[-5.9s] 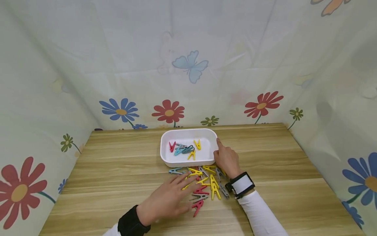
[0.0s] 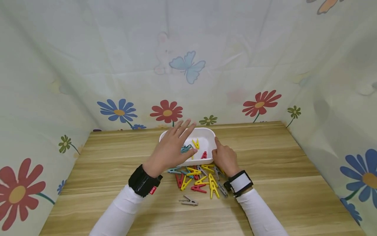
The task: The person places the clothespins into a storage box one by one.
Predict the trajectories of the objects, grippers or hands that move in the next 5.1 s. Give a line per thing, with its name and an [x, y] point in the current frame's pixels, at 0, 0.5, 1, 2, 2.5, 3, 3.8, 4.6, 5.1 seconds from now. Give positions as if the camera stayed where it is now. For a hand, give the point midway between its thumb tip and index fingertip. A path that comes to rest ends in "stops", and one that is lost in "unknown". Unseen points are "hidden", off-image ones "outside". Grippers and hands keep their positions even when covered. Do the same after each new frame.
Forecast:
gray clothespin: [189, 201] [189, 201] [189, 201] [190, 208] [186, 198] [182, 178] [185, 149] [180, 135] [182, 135]
left hand: [198, 137] [198, 164] [203, 193] [194, 208] [191, 198] [187, 179] [188, 149] [186, 135] [187, 134]

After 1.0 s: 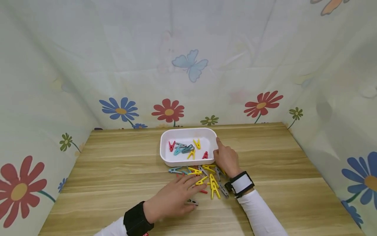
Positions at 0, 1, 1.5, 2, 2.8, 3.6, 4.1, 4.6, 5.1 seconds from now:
gray clothespin: [191, 203] [192, 209] [188, 199] [184, 178] [187, 150] [182, 135] [184, 135] [182, 144] [182, 144]
left hand: [204, 194] [195, 209] [192, 198] [188, 179] [190, 150] [188, 135] stops

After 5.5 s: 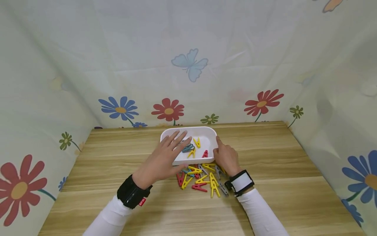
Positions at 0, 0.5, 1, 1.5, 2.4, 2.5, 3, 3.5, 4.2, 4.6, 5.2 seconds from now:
red clothespin: [180, 180] hidden hidden hidden hidden hidden hidden hidden [180, 140] [191, 130] [192, 136]

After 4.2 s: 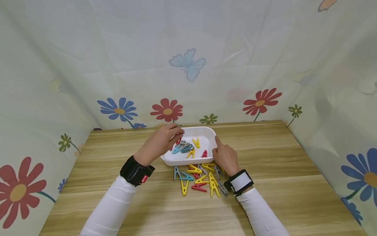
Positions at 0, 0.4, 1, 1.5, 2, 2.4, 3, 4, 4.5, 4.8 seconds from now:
red clothespin: [178, 140] [190, 129] [191, 135] [192, 143] stops
yellow clothespin: [184, 188] [184, 188] [184, 188] [184, 188] [184, 188] [184, 188] [184, 188] [181, 195] [180, 196] [181, 189]
left hand: [186, 137] [196, 127] [196, 130] [200, 133] [196, 136] [192, 146] [191, 181] [186, 194] [185, 194] [185, 188]

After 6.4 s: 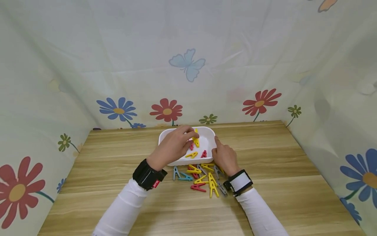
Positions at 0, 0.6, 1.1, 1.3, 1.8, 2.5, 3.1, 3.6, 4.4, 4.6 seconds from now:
yellow clothespin: [196, 135] [195, 138] [201, 149] stops
teal clothespin: [187, 177] [187, 177] [187, 177] [187, 177] [187, 177] [187, 177] [187, 177] [185, 184] [186, 194] [184, 192]

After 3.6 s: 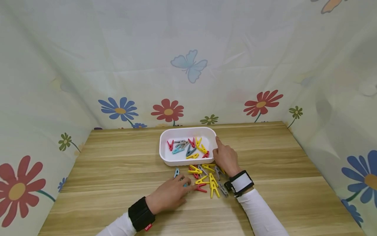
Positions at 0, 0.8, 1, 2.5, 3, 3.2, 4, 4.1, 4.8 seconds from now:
teal clothespin: [186, 185] [187, 195] [186, 193] [185, 139] [184, 133] [183, 135] [181, 145] stops
left hand: [196, 191] [193, 192] [191, 190] [190, 139] [190, 134] [188, 136] [187, 131] [187, 131] [188, 142]

